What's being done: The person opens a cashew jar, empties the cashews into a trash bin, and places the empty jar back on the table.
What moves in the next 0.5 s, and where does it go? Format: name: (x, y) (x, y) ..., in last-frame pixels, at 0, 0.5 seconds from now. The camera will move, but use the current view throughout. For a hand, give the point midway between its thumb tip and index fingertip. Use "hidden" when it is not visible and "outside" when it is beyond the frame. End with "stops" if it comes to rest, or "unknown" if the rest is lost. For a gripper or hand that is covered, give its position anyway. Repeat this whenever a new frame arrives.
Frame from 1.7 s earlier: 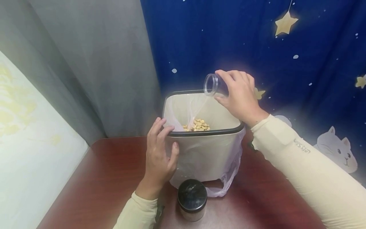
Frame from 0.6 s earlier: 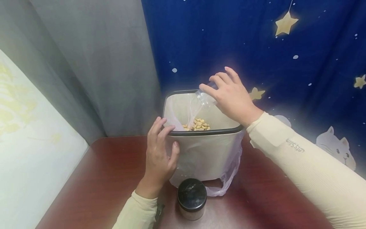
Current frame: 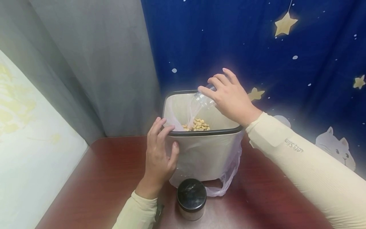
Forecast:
clear plastic cashew jar: (208, 96) (214, 91)

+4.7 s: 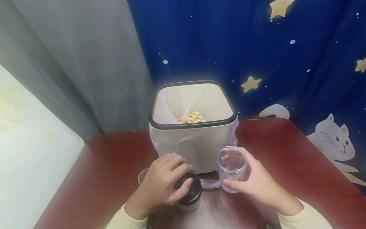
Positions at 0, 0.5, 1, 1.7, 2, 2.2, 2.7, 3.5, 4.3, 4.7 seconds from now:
clear plastic cashew jar: (232, 169) (229, 172) (222, 176) (216, 183) stops
left hand: (189, 173) (191, 176) (190, 177) (191, 177) (191, 178) (191, 179) (194, 182) (195, 191) stops
right hand: (221, 167) (217, 170) (211, 174) (207, 183) (207, 184) (207, 184) (208, 184) (212, 186) (215, 180) (214, 180)

